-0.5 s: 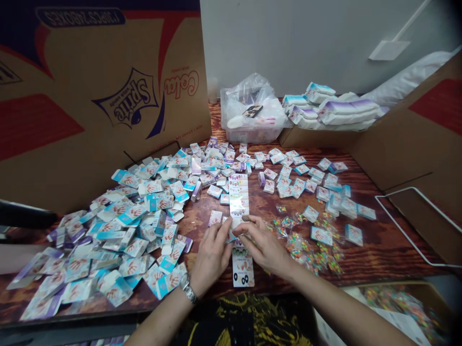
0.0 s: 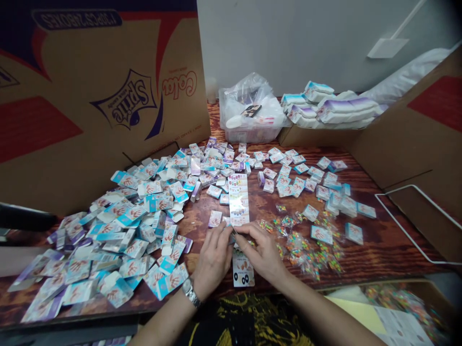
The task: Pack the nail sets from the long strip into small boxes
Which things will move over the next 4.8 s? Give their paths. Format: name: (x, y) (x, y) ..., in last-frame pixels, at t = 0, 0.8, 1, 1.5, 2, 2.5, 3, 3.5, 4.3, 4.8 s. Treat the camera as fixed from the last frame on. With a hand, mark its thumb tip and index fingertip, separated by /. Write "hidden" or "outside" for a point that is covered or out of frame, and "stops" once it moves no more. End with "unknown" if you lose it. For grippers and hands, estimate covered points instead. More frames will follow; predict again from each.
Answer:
small white and purple box: (233, 237) (250, 213) (253, 210) (285, 199) stops
small white nail set card: hidden hidden hidden hidden (237, 224) (229, 237) (227, 237) (226, 225) stops
small clear packet of colorful pieces: hidden hidden hidden hidden hidden hidden hidden (282, 209) (280, 212) (261, 203)
left hand: (227, 244)/(233, 226) (228, 241)/(226, 217) (241, 246)/(235, 221) (240, 253)/(243, 236) (235, 235)/(235, 231) (227, 231)/(230, 225) (231, 239)/(225, 228) (235, 240)/(235, 236) (193, 232)/(198, 224) (175, 194)/(185, 190)
right hand: (238, 236)/(234, 233) (237, 241)/(230, 228) (264, 209)/(260, 202) (238, 221)/(233, 201) (245, 218)/(234, 217) (235, 251)/(226, 252) (237, 245)/(231, 245) (280, 208)/(280, 213) (281, 210)/(283, 211) (267, 203)/(267, 206)

